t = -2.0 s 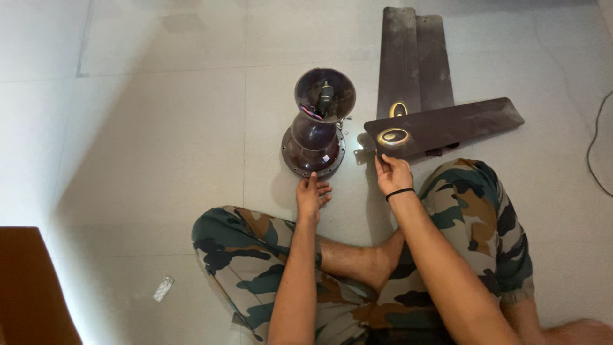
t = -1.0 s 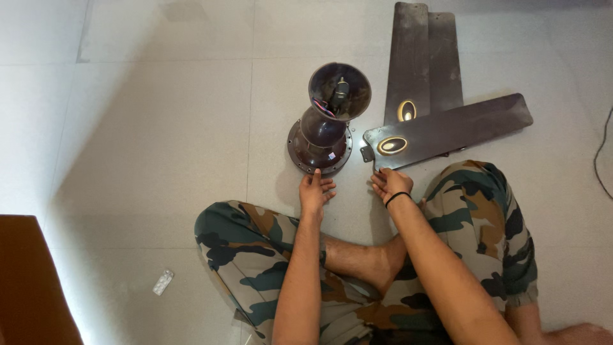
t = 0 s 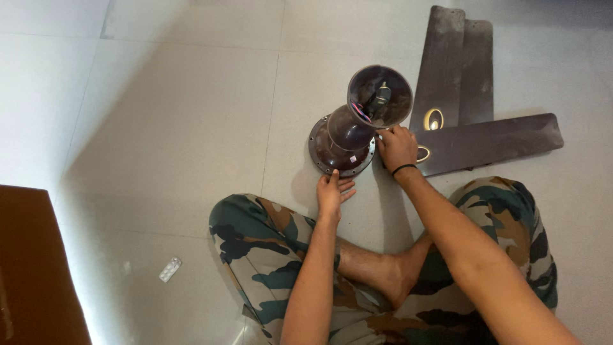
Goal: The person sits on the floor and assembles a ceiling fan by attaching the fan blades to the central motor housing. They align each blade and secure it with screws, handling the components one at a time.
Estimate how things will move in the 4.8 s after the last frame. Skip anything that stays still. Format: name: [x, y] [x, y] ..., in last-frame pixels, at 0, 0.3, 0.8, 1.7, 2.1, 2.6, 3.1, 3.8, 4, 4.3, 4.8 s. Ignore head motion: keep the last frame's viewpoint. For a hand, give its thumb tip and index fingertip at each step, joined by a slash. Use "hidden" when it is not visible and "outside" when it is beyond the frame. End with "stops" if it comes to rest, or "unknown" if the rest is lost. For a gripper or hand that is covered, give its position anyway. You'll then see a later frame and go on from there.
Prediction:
small metal washer: hidden hidden [379, 144] [378, 154] [375, 153] [373, 156] stops
right hand: [378, 140]/[378, 131] [376, 139]/[378, 134] [383, 142]/[386, 140] [382, 156]/[380, 149] [379, 155]/[376, 152] [376, 160]/[375, 157] [379, 158]/[378, 155] [376, 157]/[375, 153] stops

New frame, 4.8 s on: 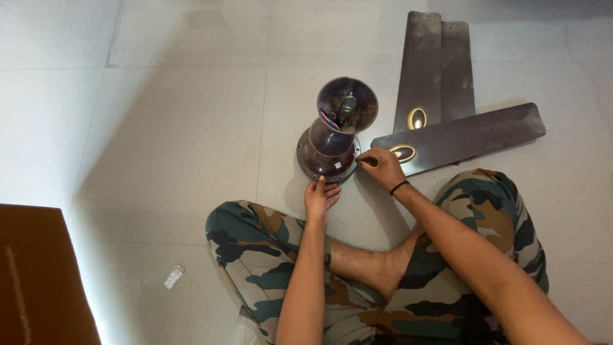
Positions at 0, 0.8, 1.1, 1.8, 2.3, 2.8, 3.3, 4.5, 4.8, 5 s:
right hand: [361, 163]/[358, 158] [361, 162]/[359, 158] [361, 163]/[359, 158] [371, 151]/[370, 145] [370, 149]/[362, 139] [367, 150]/[368, 140] [368, 147]/[367, 140] [370, 142]/[373, 141] [367, 147]/[368, 145] [365, 148]/[365, 148]

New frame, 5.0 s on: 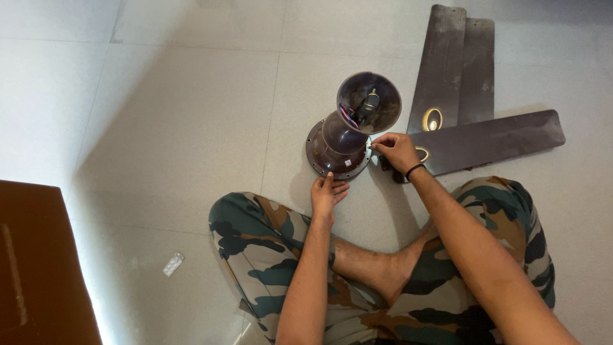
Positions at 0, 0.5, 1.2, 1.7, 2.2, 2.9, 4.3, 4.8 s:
dark brown fan blade with gold oval: [474, 143] [474, 143] [474, 143] [474, 143] [474, 143] [475, 146] [461, 162] [458, 163]
right hand: [373, 146]/[373, 145] [372, 147]/[374, 146] [374, 149]/[372, 145] [373, 149]/[371, 145] [373, 150]/[371, 145] [415, 186]/[403, 137] [399, 188]/[406, 130] [398, 188]/[405, 130]

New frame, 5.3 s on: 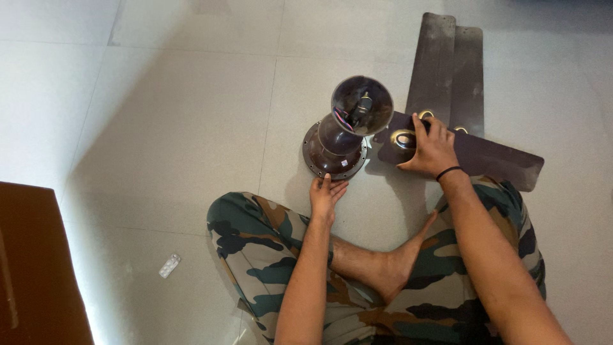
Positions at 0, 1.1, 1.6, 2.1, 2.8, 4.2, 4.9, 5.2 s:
right hand: [399, 171]/[416, 115] [402, 165]/[424, 104] [391, 179]/[398, 123] [391, 182]/[396, 128] [390, 182]/[395, 129] stops

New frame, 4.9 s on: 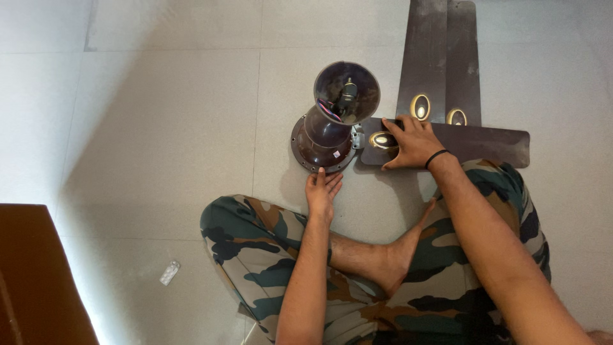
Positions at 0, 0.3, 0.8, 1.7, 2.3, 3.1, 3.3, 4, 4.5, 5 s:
dark brown fan motor housing: [329, 123] [329, 122] [329, 122] [336, 121] [338, 122] [331, 123] [332, 122] [337, 119] stops
small metal screw: hidden hidden hidden hidden hidden [399, 127] [385, 134] [382, 136] [370, 131] [363, 136]
right hand: [385, 174]/[385, 121] [385, 175]/[386, 121] [385, 175]/[386, 119] [377, 103]/[381, 101] [379, 99]/[383, 98] [399, 128]/[401, 123] [389, 136]/[390, 131] [384, 137]/[386, 132] [375, 132]/[375, 124] [366, 139]/[364, 130]

